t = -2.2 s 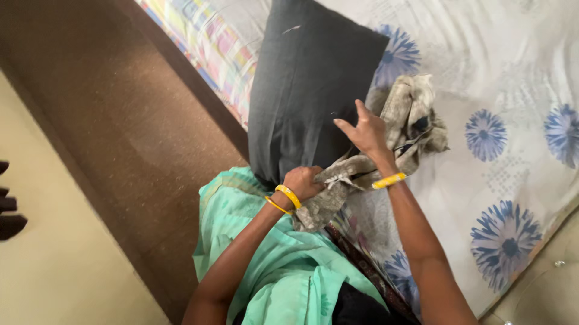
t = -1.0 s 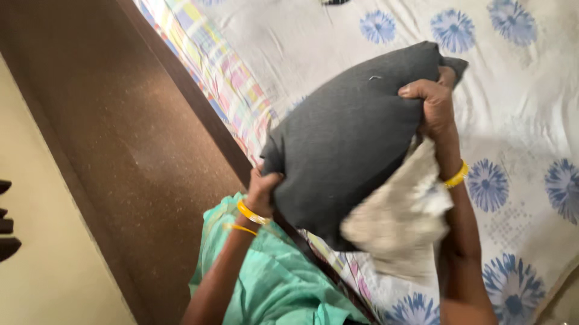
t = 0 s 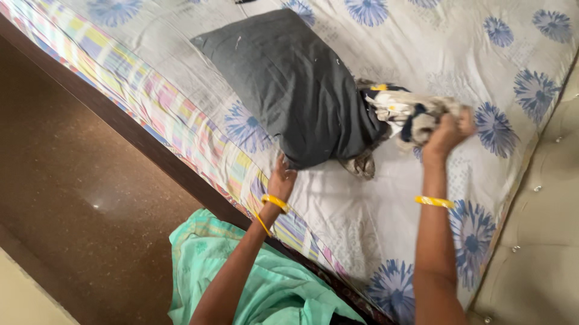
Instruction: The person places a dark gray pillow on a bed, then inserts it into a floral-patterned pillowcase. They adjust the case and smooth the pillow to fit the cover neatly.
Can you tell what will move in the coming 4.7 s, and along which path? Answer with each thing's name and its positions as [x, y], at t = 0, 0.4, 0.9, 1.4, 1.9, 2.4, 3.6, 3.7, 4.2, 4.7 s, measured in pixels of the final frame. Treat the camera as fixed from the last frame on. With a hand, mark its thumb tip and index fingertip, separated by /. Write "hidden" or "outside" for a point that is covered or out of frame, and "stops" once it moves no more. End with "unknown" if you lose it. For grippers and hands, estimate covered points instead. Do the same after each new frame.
dark gray pillow: [291, 88] [307, 93] stops
beige floral pillowcase: [409, 119] [465, 139] [330, 160] [335, 152] [340, 153] [328, 149] [333, 164] [338, 173] [332, 177] [305, 175]
left hand: [296, 171]/[282, 151] [307, 186]/[295, 157] [273, 184]/[262, 163] [236, 206]/[239, 193] [227, 209]/[230, 196] [265, 186]/[268, 176] [268, 139]/[268, 134] [262, 142]/[263, 138] [263, 155]/[267, 151] [238, 152]/[242, 146]
right hand: [441, 119]/[440, 110] [437, 121]/[431, 116] [308, 152]/[321, 131] [312, 154]/[319, 141] [318, 156]/[328, 139] [306, 142]/[309, 132] [289, 153]/[291, 153] [285, 168]/[288, 165] [286, 148]/[290, 142] [287, 142]/[286, 140]

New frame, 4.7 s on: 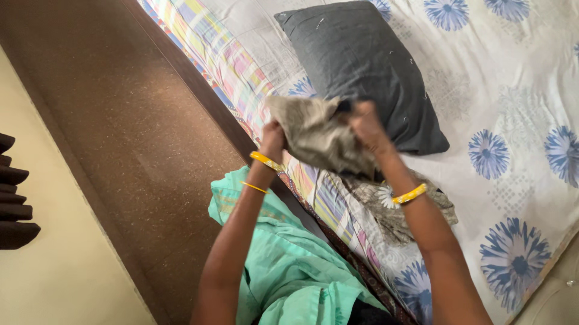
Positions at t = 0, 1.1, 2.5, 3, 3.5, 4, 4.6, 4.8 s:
beige floral pillowcase: [348, 155] [360, 174] [343, 157] [319, 112] [296, 103] [300, 103] [271, 89] [275, 90]
left hand: [288, 123]/[293, 118] [318, 191]/[287, 158] [298, 128]/[287, 129] [228, 74]/[226, 74] [306, 141]/[282, 118] [290, 147]/[283, 135] [302, 149]/[283, 123] [320, 167]/[312, 132]
right hand: [339, 117]/[338, 116] [291, 126]/[293, 123] [347, 108]/[345, 106] [378, 16]/[379, 23] [325, 70]/[335, 59] [336, 66]/[342, 69] [314, 85]/[318, 75] [330, 114]/[341, 90]

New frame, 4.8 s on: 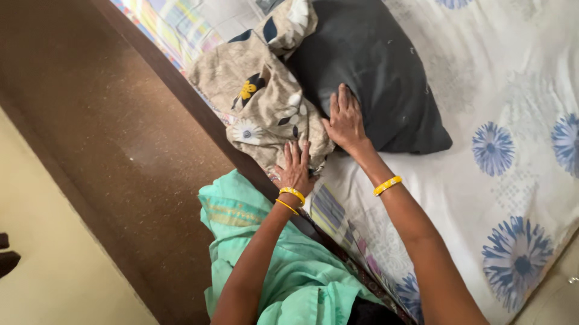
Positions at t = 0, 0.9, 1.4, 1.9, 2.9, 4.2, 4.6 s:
dark gray pillow: [366, 72] [441, 117] [425, 142] [430, 143] [439, 169] [449, 178] [534, 166]
beige floral pillowcase: [262, 95] [275, 109] [266, 114] [268, 109] [270, 112] [263, 118] [263, 118]
left hand: [317, 178]/[306, 142] [311, 178]/[306, 143] [311, 173]/[303, 157] [304, 172]/[299, 156] [311, 174]/[308, 158] [348, 172]/[350, 170] [381, 130]/[376, 103]
right hand: [325, 119]/[336, 92] [494, 132]/[495, 114] [377, 145]/[406, 109] [412, 104]/[422, 96] [405, 156]/[421, 148] [462, 156]/[468, 159] outside

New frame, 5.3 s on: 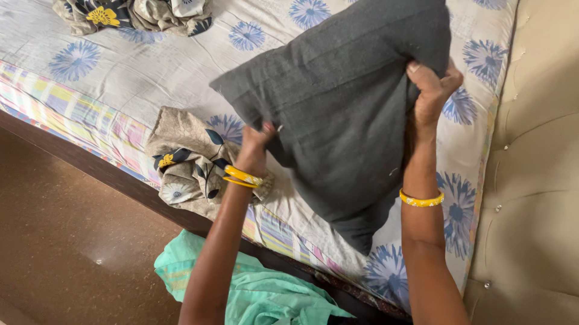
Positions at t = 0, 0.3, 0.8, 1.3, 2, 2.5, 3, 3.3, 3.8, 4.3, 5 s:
dark gray pillow: [348, 117] [356, 118] [344, 130] [338, 125] [350, 151] [353, 132] [348, 142] [345, 138] [350, 148] stops
left hand: [270, 127]/[263, 127] [310, 170]/[306, 155] [299, 135]/[272, 110] [312, 154]/[287, 142] [312, 175]/[285, 159] [305, 174]/[291, 165] [329, 182]/[299, 168] [331, 188]/[309, 162] [317, 179]/[311, 176] [284, 144]/[280, 144] [286, 123]/[279, 124]
right hand: [417, 66]/[417, 79] [444, 71]/[442, 67] [407, 49]/[421, 56] [381, 125]/[384, 129] [402, 145]/[415, 141] [354, 148]/[373, 125] [401, 141]/[414, 134] [383, 152]/[393, 154] [411, 133]/[423, 131] [303, 103]/[316, 85] [357, 93]/[369, 89]

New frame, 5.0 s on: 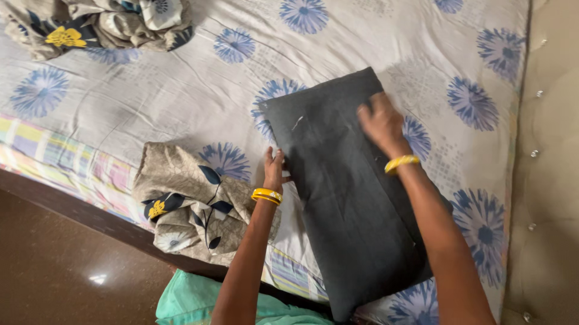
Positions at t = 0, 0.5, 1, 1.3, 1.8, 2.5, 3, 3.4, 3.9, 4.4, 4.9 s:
dark gray pillow: [353, 190] [348, 197] [364, 206] [350, 189] [346, 194] [332, 173] [344, 185] [352, 181] [346, 188] [356, 190] [356, 190]
left hand: [279, 153]/[271, 151] [268, 140]/[279, 141] [286, 217]/[275, 179] [258, 163]/[236, 142] [270, 168]/[257, 164] [309, 208]/[285, 193] [339, 246]/[321, 224] [347, 256]/[345, 247] [304, 212]/[278, 191] [292, 202]/[289, 192] [282, 191]/[287, 190]
right hand: [358, 115]/[371, 107] [375, 131]/[378, 129] [473, 165]/[473, 163] [448, 108]/[455, 90] [368, 116]/[371, 127] [409, 164]/[411, 174] [433, 189]/[444, 192] [446, 183]/[457, 194] [397, 174]/[419, 154] [343, 144]/[356, 126] [281, 112]/[293, 90]

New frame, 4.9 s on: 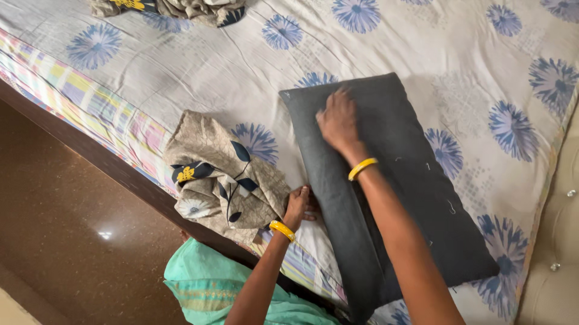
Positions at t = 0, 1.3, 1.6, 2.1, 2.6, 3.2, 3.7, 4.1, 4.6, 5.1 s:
dark gray pillow: [385, 194] [375, 206] [443, 175] [361, 169] [353, 164] [342, 166] [343, 177] [352, 179] [365, 189] [365, 189]
left hand: [306, 186]/[309, 187] [321, 167]/[309, 160] [357, 174]/[334, 152] [286, 184]/[297, 181] [321, 198]/[301, 186] [312, 205]/[299, 188] [322, 218]/[309, 194] [300, 202]/[289, 191] [298, 181]/[275, 159] [306, 135]/[293, 106]
right hand: [322, 109]/[337, 90] [410, 132]/[419, 126] [519, 84]/[535, 81] [288, 150]/[302, 143] [375, 170]/[394, 154] [422, 178]/[432, 175] [439, 189]/[457, 194] [430, 163]/[446, 151] [383, 127]/[395, 119] [328, 97]/[336, 94]

